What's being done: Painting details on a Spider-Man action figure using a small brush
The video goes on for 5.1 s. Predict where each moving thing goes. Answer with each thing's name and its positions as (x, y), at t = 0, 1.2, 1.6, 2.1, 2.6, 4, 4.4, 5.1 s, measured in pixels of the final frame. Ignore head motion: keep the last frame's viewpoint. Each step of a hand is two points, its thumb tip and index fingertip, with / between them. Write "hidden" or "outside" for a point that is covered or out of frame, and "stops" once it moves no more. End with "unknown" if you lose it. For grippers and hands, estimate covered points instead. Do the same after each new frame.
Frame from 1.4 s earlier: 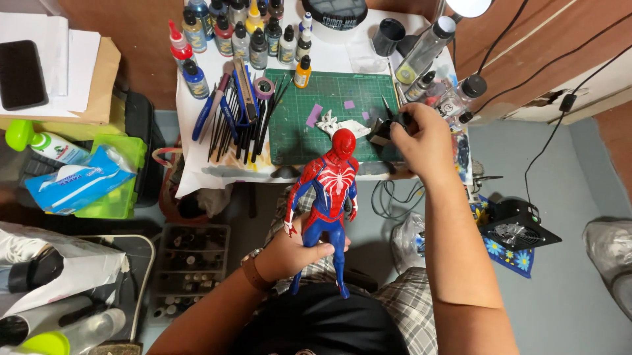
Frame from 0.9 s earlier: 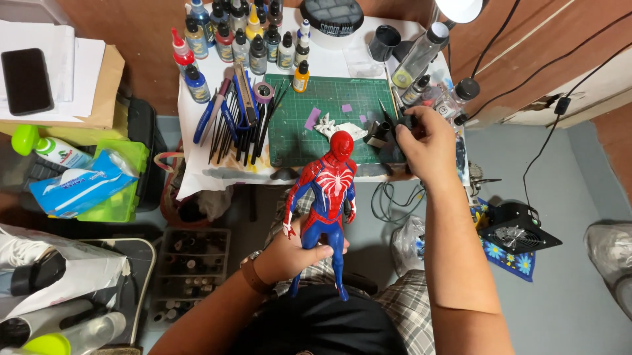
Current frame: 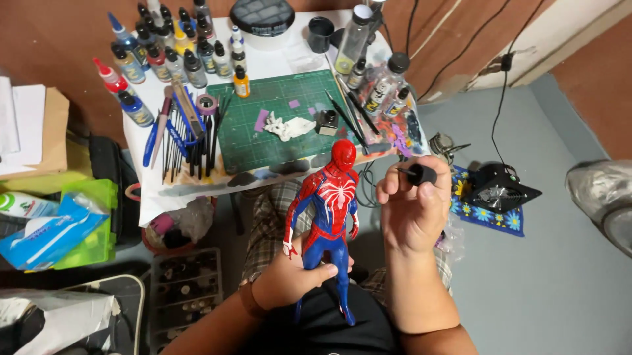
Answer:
Spider-Man action figure: (329, 219) (303, 218) (311, 222) (329, 234) (336, 232) (343, 233) (331, 222) (298, 209)
black bottle cap with brush: (420, 175) (352, 123) (382, 139) (407, 210) (410, 209) (437, 229) (445, 196) (372, 153)
left hand: (337, 267)/(346, 256) (323, 262)/(328, 254) (328, 266)/(334, 249) (341, 282)/(347, 264) (348, 280)/(348, 255) (350, 281)/(352, 256) (339, 270)/(339, 246) (311, 250)/(305, 228)
right hand: (421, 186)/(422, 165) (349, 127)/(355, 118) (376, 144)/(386, 134) (396, 219)/(416, 201) (401, 222)/(428, 205) (427, 241)/(453, 225) (438, 204)/(456, 190) (364, 156)/(375, 146)

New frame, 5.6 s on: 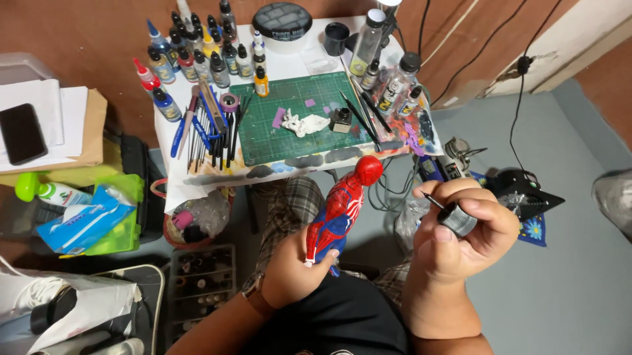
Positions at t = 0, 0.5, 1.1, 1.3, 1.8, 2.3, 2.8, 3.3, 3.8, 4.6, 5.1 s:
black bottle cap with brush: (456, 218) (459, 211) (440, 232) (439, 236) (441, 241) (439, 241) (436, 240) (436, 239) (438, 241) (434, 232) (433, 231)
left hand: (334, 253)/(328, 240) (332, 259)/(328, 235) (312, 260)/(319, 222) (319, 251)/(313, 213) (295, 254)/(303, 208) (295, 254)/(307, 213) (294, 257)/(308, 213) (293, 256)/(308, 213) (293, 258)/(308, 214) (340, 261)/(319, 218) (335, 261)/(317, 218)
right hand: (442, 228)/(472, 211) (451, 222)/(469, 201) (427, 242)/(451, 221) (425, 243)/(450, 225) (427, 246)/(450, 228) (422, 246)/(451, 232) (420, 244)/(447, 231) (420, 243)/(448, 231) (423, 244)/(450, 231) (418, 234)/(443, 222) (417, 234)/(442, 222)

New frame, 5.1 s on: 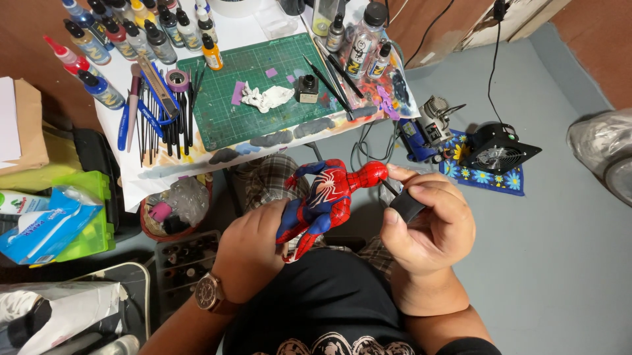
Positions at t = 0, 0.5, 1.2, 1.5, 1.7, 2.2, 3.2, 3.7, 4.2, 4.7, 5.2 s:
left hand: (312, 243)/(289, 200) (290, 241)/(287, 202) (290, 245)/(294, 211) (286, 250)/(294, 215) (292, 247)/(292, 214) (295, 246)/(293, 214) (288, 249)/(292, 215) (286, 249)/(292, 214) (287, 248)/(293, 214) (294, 246)/(294, 213) (302, 245)/(293, 237)

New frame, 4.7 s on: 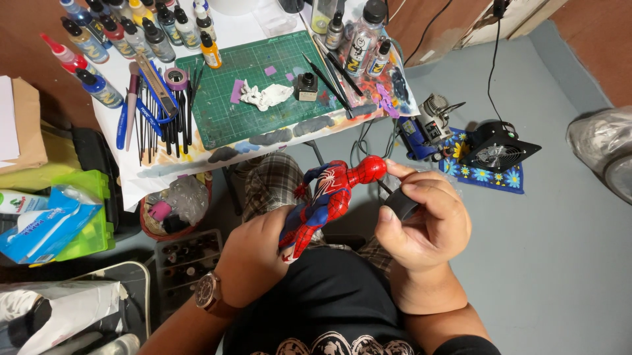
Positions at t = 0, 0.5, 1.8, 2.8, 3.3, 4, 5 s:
left hand: (294, 245)/(294, 212) (302, 243)/(294, 236) (300, 240)/(301, 223) stops

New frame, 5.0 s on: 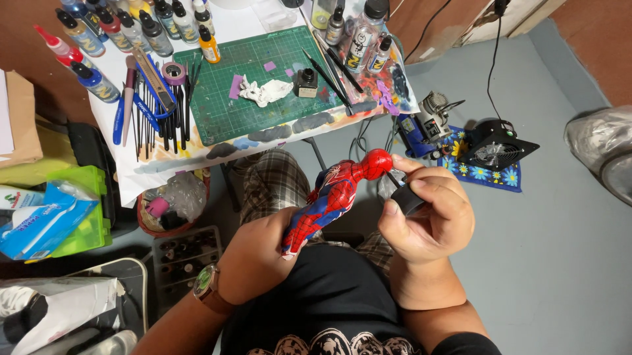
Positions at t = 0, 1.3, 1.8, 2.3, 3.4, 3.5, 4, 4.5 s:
black bottle cap with brush: (407, 198) (409, 201) (410, 202) (421, 198) (405, 191) stops
left hand: (297, 244)/(305, 221) (299, 245)/(307, 218) (303, 247)/(298, 233) (302, 247)/(299, 232) (306, 242)/(293, 238) stops
right hand: (389, 200)/(418, 189) (393, 203)/(422, 190) (395, 206)/(422, 191) (409, 203)/(433, 187) (387, 195)/(419, 182) stops

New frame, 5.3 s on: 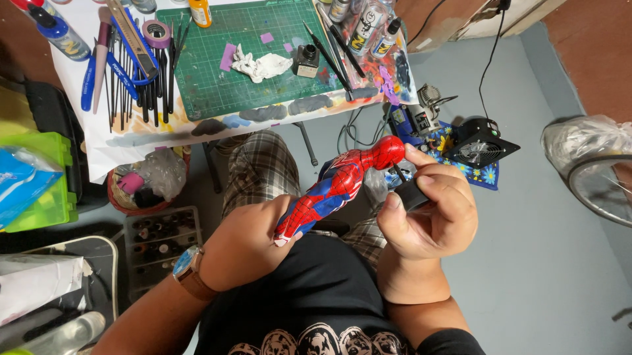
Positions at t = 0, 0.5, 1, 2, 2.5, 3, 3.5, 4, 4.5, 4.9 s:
left hand: (297, 234)/(286, 227) (299, 232)/(287, 227) (298, 234)/(286, 227) (297, 233)/(284, 229) (297, 233)/(283, 230) (297, 233)/(285, 228) (296, 233)/(284, 230) (297, 233)/(284, 229) (298, 235)/(291, 218) (301, 229)/(292, 208)

